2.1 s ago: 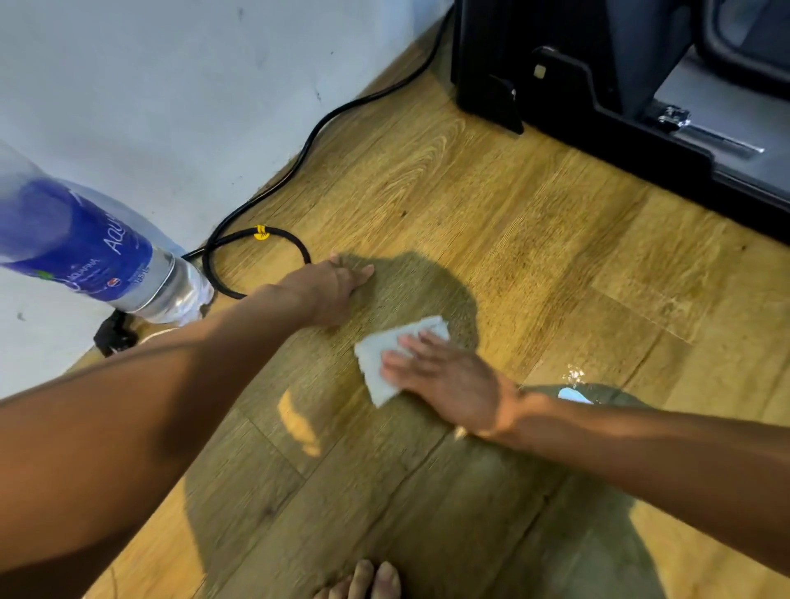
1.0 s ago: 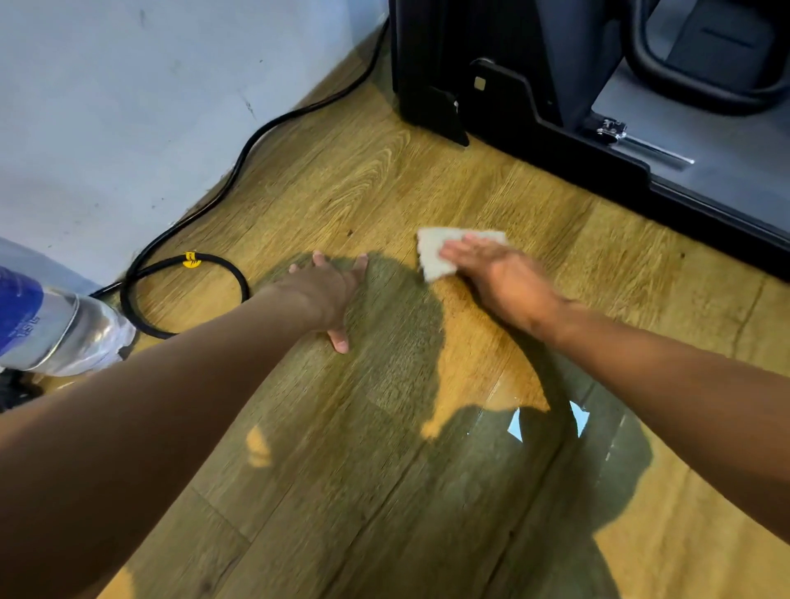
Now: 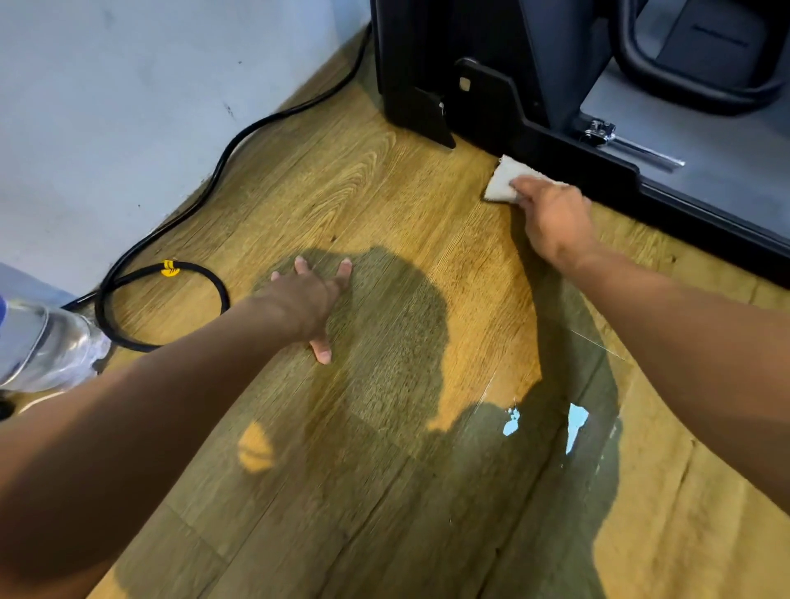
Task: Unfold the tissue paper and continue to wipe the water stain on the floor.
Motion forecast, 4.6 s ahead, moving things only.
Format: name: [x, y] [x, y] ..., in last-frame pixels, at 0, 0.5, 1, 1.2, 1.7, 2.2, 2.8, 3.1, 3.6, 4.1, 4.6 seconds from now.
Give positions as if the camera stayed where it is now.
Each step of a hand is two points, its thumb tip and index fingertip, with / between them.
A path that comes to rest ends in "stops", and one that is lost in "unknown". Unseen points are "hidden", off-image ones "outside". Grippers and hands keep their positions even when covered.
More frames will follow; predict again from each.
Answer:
white folded tissue paper: [521, 184] [501, 236] [446, 329] [408, 405] [405, 458] [477, 413] [484, 401] [540, 296] [565, 249] [599, 235] [541, 349]
left hand: [327, 361]/[348, 254] [327, 361]/[350, 255] [324, 362]/[349, 263] [322, 361]/[347, 266] [328, 356]/[359, 284] [388, 385]/[407, 290] [404, 394]/[439, 292] [405, 396]/[441, 289] [403, 395]/[439, 288] stops
right hand: [530, 193]/[519, 175] [515, 272]/[478, 244] [463, 353]/[426, 321] [433, 413]/[397, 385] [446, 457]/[408, 431] [533, 439]/[464, 397] [525, 443]/[467, 393] [558, 326]/[522, 290] [564, 266]/[547, 245] [587, 264]/[572, 242] [581, 388]/[529, 347]

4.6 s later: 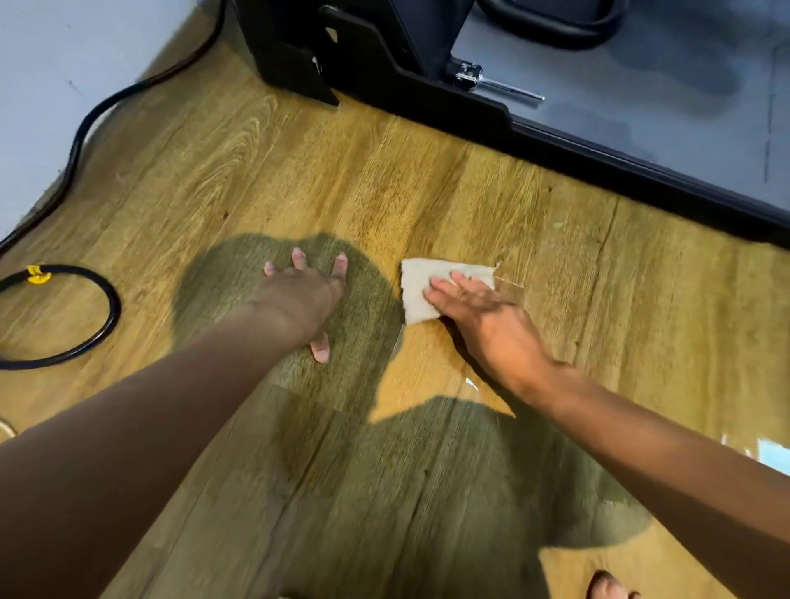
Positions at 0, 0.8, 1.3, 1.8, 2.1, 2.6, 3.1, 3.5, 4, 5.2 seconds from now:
white folded tissue paper: [443, 288] [425, 390] [436, 481] [476, 458] [488, 410] [504, 317] [547, 233] [547, 295] [555, 298] [553, 504]
left hand: [320, 357]/[338, 249] [378, 352]/[381, 261] [385, 362]/[416, 262] [428, 364]/[436, 256] [427, 362]/[448, 256] [438, 368]/[447, 253] [437, 368]/[445, 254] [436, 370]/[445, 254] [440, 369]/[449, 253] [439, 360]/[475, 270]
right hand: [482, 315]/[432, 288] [461, 418]/[412, 390] [478, 505]/[434, 485] [520, 459]/[475, 456] [520, 433]/[483, 416] [535, 340]/[496, 314] [578, 240]/[552, 218] [570, 306]/[540, 279] [575, 324]/[545, 288] [575, 551]/[545, 499]

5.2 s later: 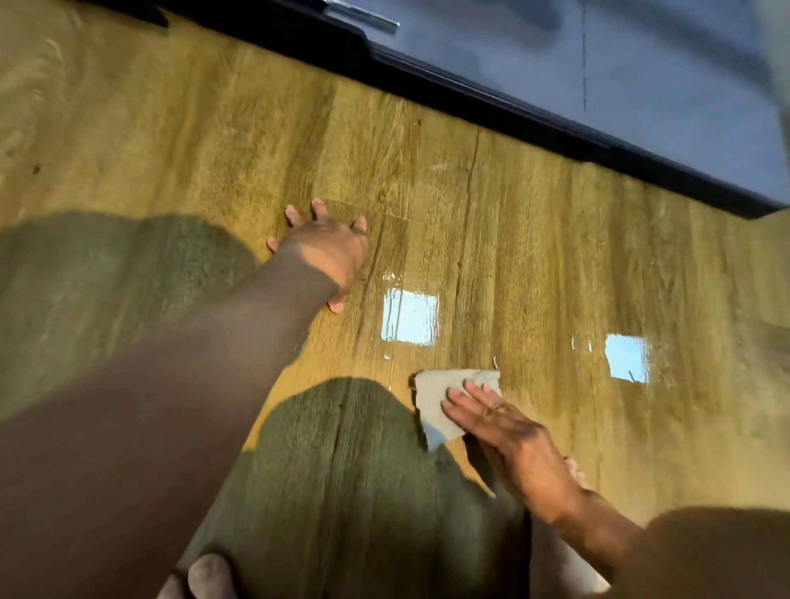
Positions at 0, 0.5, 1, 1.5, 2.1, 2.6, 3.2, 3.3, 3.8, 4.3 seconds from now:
white folded tissue paper: [454, 403] [472, 363] [486, 299] [491, 233] [534, 160] [507, 291] [492, 369] [500, 329] [525, 353] [546, 278]
left hand: [336, 300]/[359, 208] [366, 306]/[361, 207] [425, 299]/[424, 199] [421, 300]/[421, 197] [420, 302]/[420, 199] [420, 302]/[419, 200] [423, 301]/[427, 200] [422, 301]/[427, 200] [469, 298]/[462, 209] [464, 307]/[467, 216]
right hand: [476, 435]/[447, 400] [496, 394]/[468, 351] [510, 331]/[482, 293] [502, 237]/[486, 210] [529, 188]/[517, 169] [525, 319]/[501, 288] [520, 386]/[492, 357] [522, 360]/[495, 324] [553, 384]/[527, 350] [562, 317]/[538, 283]

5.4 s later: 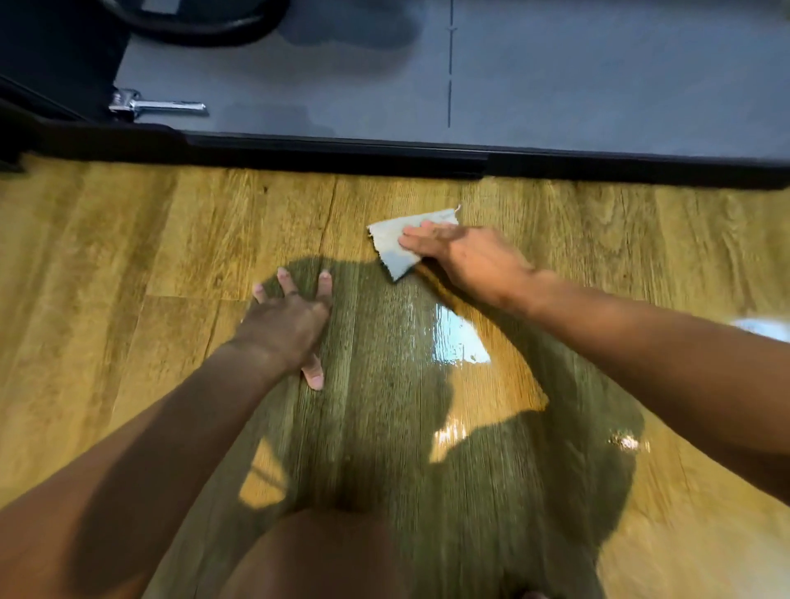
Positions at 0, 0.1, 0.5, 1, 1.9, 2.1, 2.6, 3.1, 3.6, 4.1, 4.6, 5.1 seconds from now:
white folded tissue paper: [412, 240] [429, 207] [441, 288] [458, 377] [483, 370] [484, 363] [486, 284] [520, 226] [506, 326] [507, 399] [537, 397] [547, 356]
left hand: [318, 383]/[324, 265] [318, 383]/[325, 265] [315, 385]/[327, 268] [383, 380]/[387, 271] [405, 385]/[430, 276] [403, 385]/[428, 277] [401, 384]/[428, 276] [403, 386]/[427, 278] [402, 387]/[427, 276] [412, 383]/[429, 274] [409, 388]/[448, 280] [411, 391]/[450, 282]
right hand: [438, 257]/[402, 236] [456, 217]/[420, 194] [471, 301]/[430, 274] [488, 402]/[450, 368] [521, 380]/[478, 352] [529, 396]/[477, 363] [516, 309]/[475, 277] [541, 268]/[504, 234] [538, 353]/[497, 323] [559, 412]/[509, 373] [582, 430]/[538, 390] [592, 387]/[543, 338]

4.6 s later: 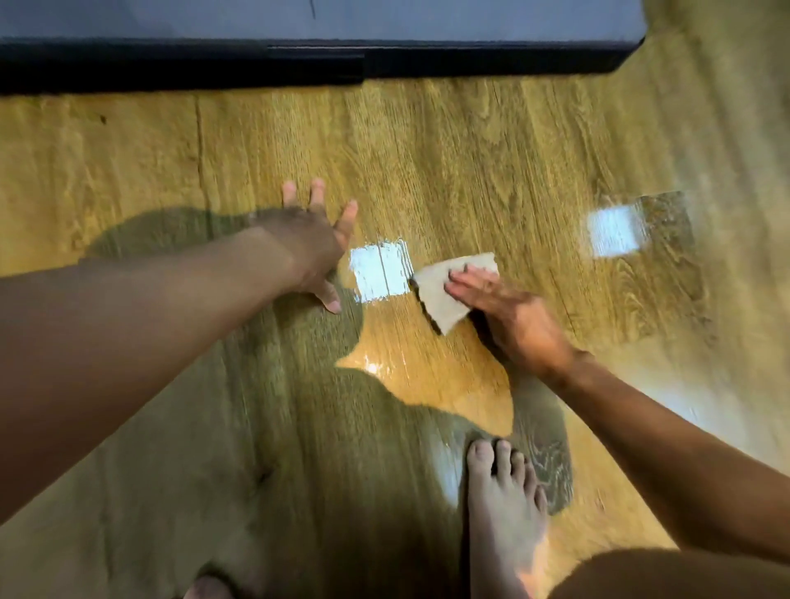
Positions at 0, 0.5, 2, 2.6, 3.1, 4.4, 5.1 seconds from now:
white folded tissue paper: [454, 288] [456, 250] [461, 162] [476, 243] [506, 289] [477, 120] [509, 149]
left hand: [339, 309]/[353, 195] [342, 309]/[355, 196] [335, 309]/[353, 195] [337, 306]/[354, 193] [404, 294]/[361, 192] [419, 270]/[417, 169] [423, 271]/[417, 168]
right hand: [493, 304]/[454, 281] [495, 268]/[450, 234] [483, 179]/[453, 153] [502, 266]/[473, 233] [533, 328]/[500, 293] [498, 139]/[472, 115] [525, 197]/[501, 163]

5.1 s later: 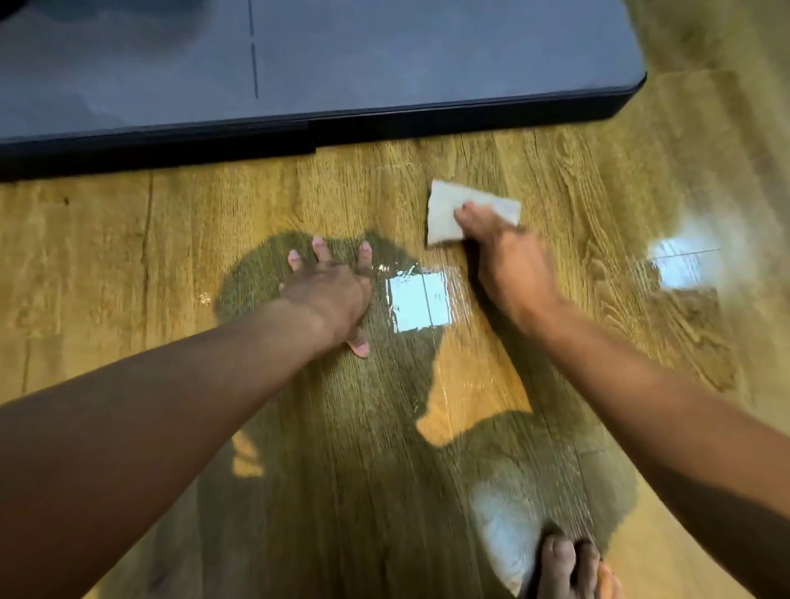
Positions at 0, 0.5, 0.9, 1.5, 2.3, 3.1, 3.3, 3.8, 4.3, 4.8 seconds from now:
white folded tissue paper: [469, 212] [499, 363] [507, 353] [498, 320] [512, 182] [518, 297] [540, 396] [550, 362] [518, 201] [514, 176]
left hand: [366, 347]/[364, 236] [366, 350]/[366, 237] [367, 356]/[362, 235] [401, 338]/[416, 236] [410, 345]/[414, 229] stops
right hand: [491, 264]/[462, 227] [540, 410]/[497, 363] [554, 400]/[509, 347] [534, 358]/[494, 314] [534, 208]/[503, 175] [553, 322]/[512, 284] [576, 431]/[536, 393] [572, 385]/[546, 345] [541, 228]/[510, 193] [534, 194]/[508, 168]

